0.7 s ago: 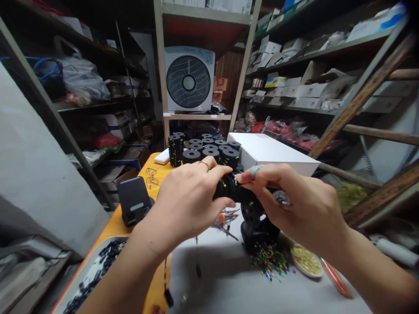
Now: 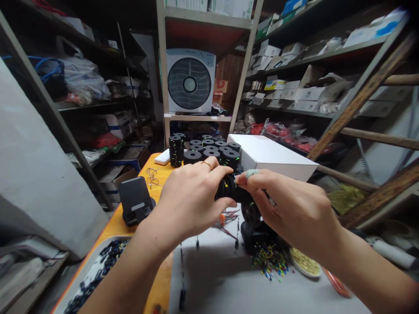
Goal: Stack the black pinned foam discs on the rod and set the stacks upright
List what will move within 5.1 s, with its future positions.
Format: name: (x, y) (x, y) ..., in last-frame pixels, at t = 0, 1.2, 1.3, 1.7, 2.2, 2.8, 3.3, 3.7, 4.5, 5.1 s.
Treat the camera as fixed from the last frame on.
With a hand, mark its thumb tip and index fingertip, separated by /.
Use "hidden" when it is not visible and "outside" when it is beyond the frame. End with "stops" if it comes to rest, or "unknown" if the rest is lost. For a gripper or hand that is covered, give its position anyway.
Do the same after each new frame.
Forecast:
row of black pinned foam discs: (227, 187) (227, 187) (227, 187) (226, 187) (227, 187) (228, 186) (229, 186) (233, 186) (238, 187) (238, 187)
left hand: (231, 195)/(230, 173) (231, 197)/(231, 174) (231, 196)/(231, 175) (230, 195)/(231, 174) (231, 195)/(230, 173) (230, 194)/(230, 172) (228, 198)/(232, 171) (236, 203)/(238, 165) (250, 200)/(242, 177) (252, 200)/(240, 179)
right hand: (255, 188)/(248, 198) (254, 188)/(250, 194) (255, 190)/(250, 197) (253, 201)/(248, 207) (254, 204)/(241, 192) (273, 247)/(260, 240) (270, 269)/(268, 278) (282, 263)/(277, 264) (261, 172)/(255, 174) (260, 175)/(254, 178)

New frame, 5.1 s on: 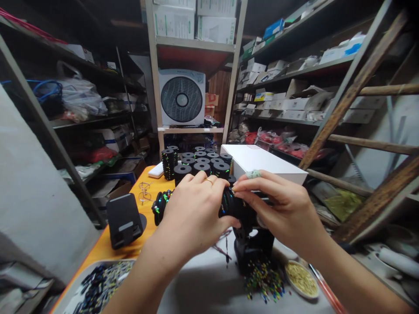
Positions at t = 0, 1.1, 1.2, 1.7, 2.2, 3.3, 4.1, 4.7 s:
left hand: (238, 218)/(226, 195) (237, 215)/(228, 192) (236, 214)/(228, 192) (232, 215)/(231, 188) (226, 219)/(232, 192) (230, 212)/(235, 190) (230, 213)/(231, 187) (229, 213)/(230, 185)
right hand: (242, 192)/(236, 196) (248, 203)/(235, 205) (247, 205)/(236, 207) (278, 275)/(274, 283) (269, 295)/(267, 304) (254, 204)/(258, 200) (256, 216)/(258, 221) (244, 210)/(250, 213)

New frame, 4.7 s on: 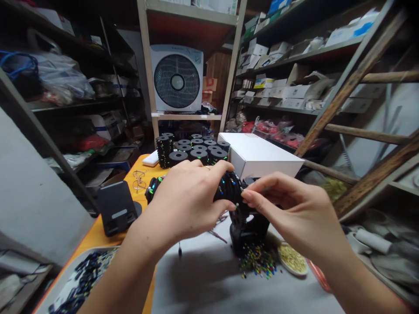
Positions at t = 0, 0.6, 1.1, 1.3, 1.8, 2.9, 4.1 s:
right hand: (244, 195)/(250, 199) (269, 203)/(266, 201) (254, 201)/(256, 209) (253, 197)/(254, 200) (257, 198)/(261, 202) (253, 203)/(270, 202) (253, 201)/(261, 204)

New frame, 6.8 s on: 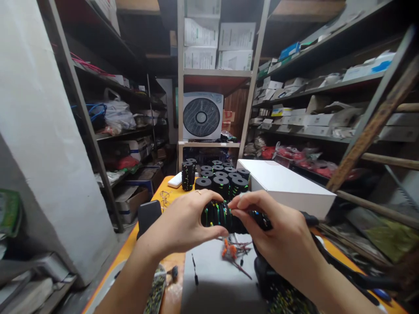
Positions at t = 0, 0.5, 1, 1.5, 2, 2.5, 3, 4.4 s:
left hand: (225, 230)/(225, 203) (225, 231)/(225, 204) (223, 235)/(226, 204) (222, 232)/(225, 204) (222, 234)/(224, 204) (206, 181)/(211, 197) (207, 225)/(213, 201) (183, 230)/(205, 202)
right hand: (240, 210)/(240, 212) (236, 212)/(235, 214) (240, 213)/(245, 224) (240, 229)/(232, 240) (248, 252)/(230, 241) (249, 202)/(237, 206) (234, 195)/(232, 192) (296, 268)/(285, 250)

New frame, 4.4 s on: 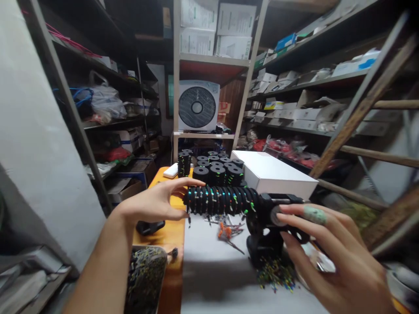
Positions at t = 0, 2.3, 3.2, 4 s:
row of black pinned foam discs: (221, 201) (234, 198) stops
left hand: (185, 213)/(205, 186) (242, 214)/(243, 182) (249, 210)/(243, 190) (249, 210)/(242, 191)
right hand: (287, 237)/(279, 223) (289, 266)/(286, 258) (264, 194)/(258, 193) (265, 203)/(256, 207)

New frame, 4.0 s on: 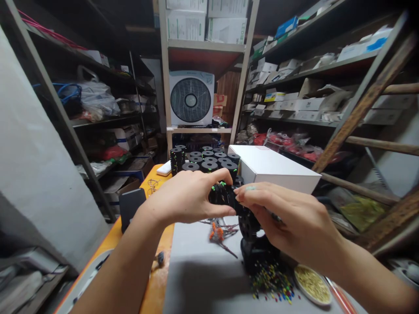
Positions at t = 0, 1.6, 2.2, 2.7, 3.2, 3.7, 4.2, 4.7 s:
row of black pinned foam discs: (223, 196) (217, 203) (204, 201) (192, 202) (191, 203) (190, 203) (187, 202) (199, 201)
left hand: (236, 212)/(230, 189) (221, 173)/(224, 176) (184, 227)/(195, 186) (184, 224)/(194, 188) stops
right hand: (255, 203)/(242, 209) (269, 288)/(267, 302) (234, 236)/(231, 240) (203, 189)/(201, 195) (205, 189)/(202, 196) (202, 196)/(200, 206) (200, 206)/(192, 220) (213, 225)/(191, 219)

